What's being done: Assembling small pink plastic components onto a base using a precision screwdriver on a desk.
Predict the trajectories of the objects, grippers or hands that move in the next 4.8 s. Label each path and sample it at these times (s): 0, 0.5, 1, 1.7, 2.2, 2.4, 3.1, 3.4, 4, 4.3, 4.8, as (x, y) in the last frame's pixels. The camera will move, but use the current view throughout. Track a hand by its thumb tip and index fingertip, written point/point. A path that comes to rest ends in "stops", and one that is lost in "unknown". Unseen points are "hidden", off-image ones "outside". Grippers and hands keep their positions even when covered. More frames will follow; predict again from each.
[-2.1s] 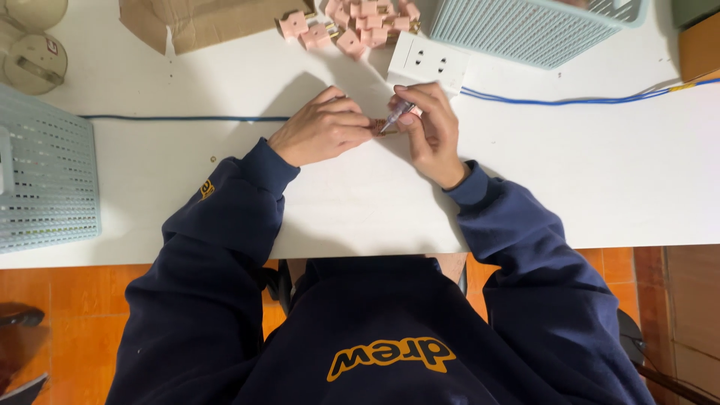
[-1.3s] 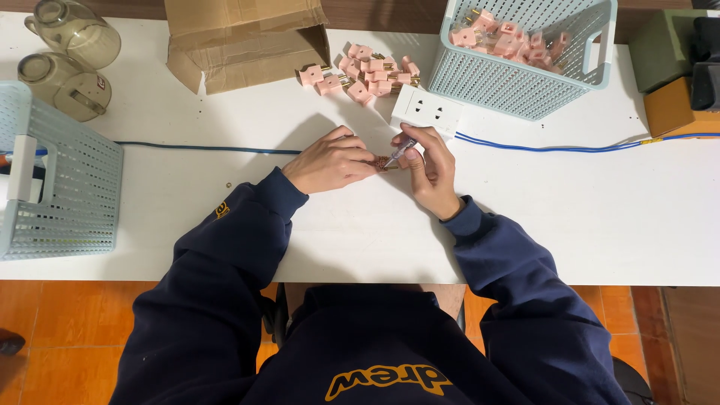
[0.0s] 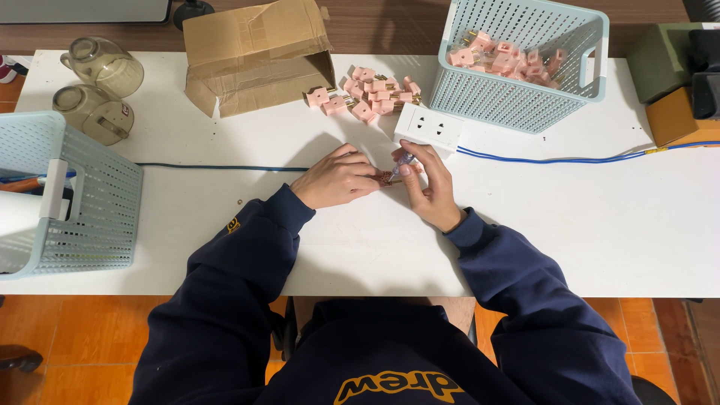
clear-handled precision screwdriver: (401, 165) (402, 164) (405, 165) (403, 168) (404, 165) (405, 163) (402, 167) (403, 166) (403, 165) (407, 166) (444, 143)
left hand: (378, 186)/(379, 189) (378, 186)/(379, 189) (379, 187)/(380, 189) (379, 187)/(380, 189) (379, 187)/(380, 189) (378, 187)/(379, 189) (379, 187)/(378, 190) (379, 187)/(379, 190) (378, 187)/(378, 190) (379, 186)/(379, 189) (497, 271)/(493, 274)
right hand: (405, 167)/(404, 142) (406, 167)/(406, 143) (410, 168)/(412, 142) (403, 168)/(405, 148) (402, 166)/(406, 145) (409, 165)/(409, 141) (405, 168)/(402, 145) (400, 169)/(402, 147) (409, 166)/(405, 143) (409, 163)/(412, 138) (448, 140)/(456, 113)

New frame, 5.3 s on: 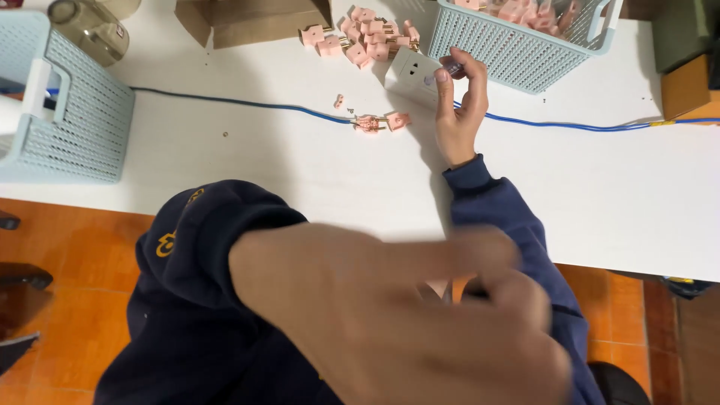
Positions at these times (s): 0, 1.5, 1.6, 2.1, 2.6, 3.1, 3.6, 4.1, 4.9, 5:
clear-handled precision screwdriver: (443, 72) (397, 91) (397, 94) (393, 89) (394, 92) (392, 91) stops
left hand: (517, 364)/(516, 360) (366, 121)/(365, 107) (366, 128)/(363, 111) (364, 134)/(364, 117) (365, 133)/(360, 125) (365, 131)/(361, 124) (365, 131)/(359, 123) (363, 129)/(358, 121) (364, 120)/(358, 115) (363, 120)/(359, 116)
right hand: (446, 71)/(453, 51) (406, 106)/(404, 101) (411, 105)/(404, 100) (381, 117)/(390, 116) (377, 131)/(384, 126) (374, 130)/(381, 123) (365, 134)/(374, 117) (365, 136)/(376, 114) (373, 116)/(380, 112) (371, 119)/(378, 113)

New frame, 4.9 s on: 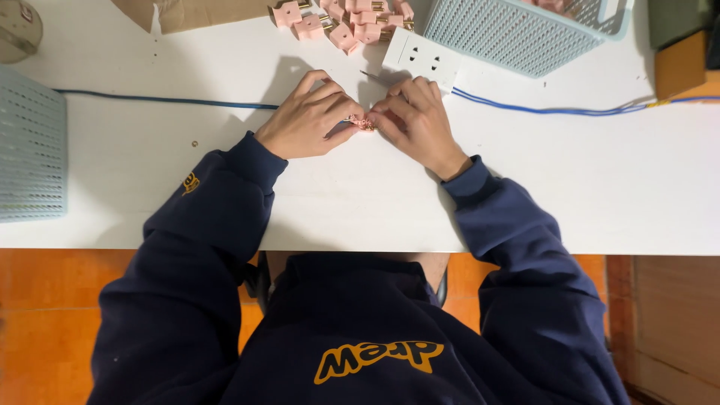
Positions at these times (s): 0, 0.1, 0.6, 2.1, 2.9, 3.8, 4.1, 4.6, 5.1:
dark blue cable with stripped end: (200, 101) (198, 103) (196, 101) (193, 101) (194, 101) (186, 89) (187, 82) (194, 84) (194, 84)
left hand: (360, 120)/(354, 115) (360, 121)/(355, 116) (359, 121)/(355, 117) (360, 127)/(357, 118) (355, 118)/(353, 115) (314, 80)/(321, 80) (327, 102)/(324, 94) (367, 122)/(363, 108) (363, 124)/(357, 113)
right hand: (370, 115)/(377, 110) (368, 118)/(375, 111) (367, 123)/(370, 113) (367, 128)/(373, 112) (365, 132)/(372, 112) (366, 130)/(368, 108) (369, 130)/(375, 107) (382, 121)/(382, 104) (410, 99)/(427, 98)

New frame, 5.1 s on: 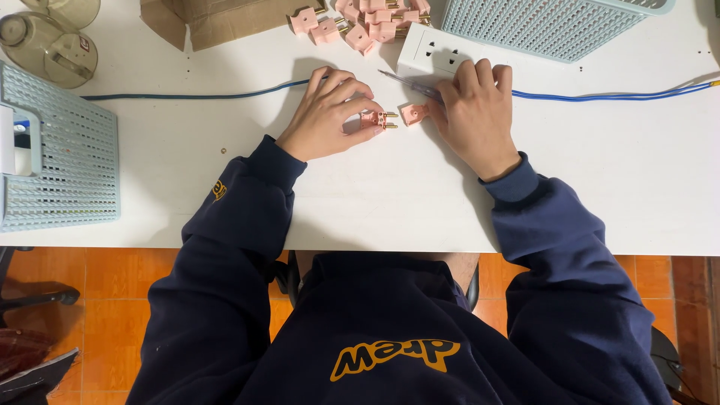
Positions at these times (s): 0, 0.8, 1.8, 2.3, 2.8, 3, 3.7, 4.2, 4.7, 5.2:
clear-handled precision screwdriver: (416, 87) (430, 89) (399, 102) (398, 100) (396, 100) (397, 98) (396, 101) (397, 101) (401, 100) (436, 68)
pink plug base with metal prongs: (375, 119) (379, 121) (376, 121) (376, 122) (380, 122) (380, 121) (378, 121) (380, 120) (377, 122) (364, 93)
left hand: (381, 124)/(375, 114) (385, 126)/(378, 116) (387, 126)/(376, 117) (387, 126)/(375, 117) (386, 130)/(375, 116) (386, 131)/(376, 116) (385, 130)/(375, 117) (385, 132)/(375, 117) (385, 135)/(377, 117) (374, 109)/(372, 82)
right hand: (430, 96)/(448, 94) (436, 90)/(437, 72) (401, 106)/(399, 78) (391, 108)/(396, 80) (401, 100)/(396, 74) (402, 101)/(395, 74) (396, 105)/(394, 78) (395, 106)/(394, 78) (397, 105)/(399, 80) (435, 71)/(452, 54)

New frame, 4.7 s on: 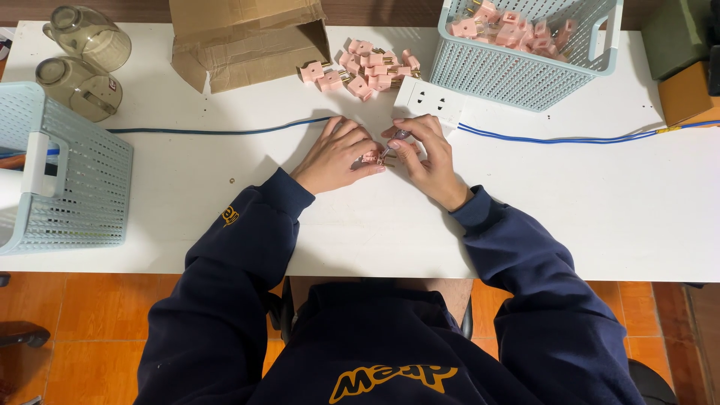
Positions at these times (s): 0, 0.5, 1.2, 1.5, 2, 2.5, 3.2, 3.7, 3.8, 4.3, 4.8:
clear-handled precision screwdriver: (397, 137) (426, 112) (401, 124) (397, 126) stops
pink plug base with metal prongs: (374, 158) (363, 132) (351, 118) (351, 114) (356, 118) (379, 152) (381, 148) (379, 148) (379, 147) (378, 146) (382, 152)
pink plug cover: (413, 150) (413, 150) (413, 150) (394, 155) (384, 155) (382, 141) (380, 138) (375, 140) (376, 140) (376, 136) (381, 134)
left hand: (381, 169)/(374, 153) (371, 146)/(371, 123) (365, 129)/(359, 104) (359, 126)/(355, 100) (361, 129)/(361, 101) (388, 157)/(394, 133) (386, 160)/(390, 129) (386, 158)/(388, 129) (385, 159)/(388, 129) (381, 149)/(384, 127) (381, 149)/(389, 130)
right hand: (394, 142)/(396, 120) (426, 114)/(440, 101) (413, 138)/(409, 131) (408, 148)/(402, 139) (388, 163)/(386, 154) (399, 150)/(386, 136) (393, 150)/(387, 132) (391, 152)/(385, 136) (391, 151)/(384, 135) (384, 156)/(385, 134) (392, 151)/(381, 141)

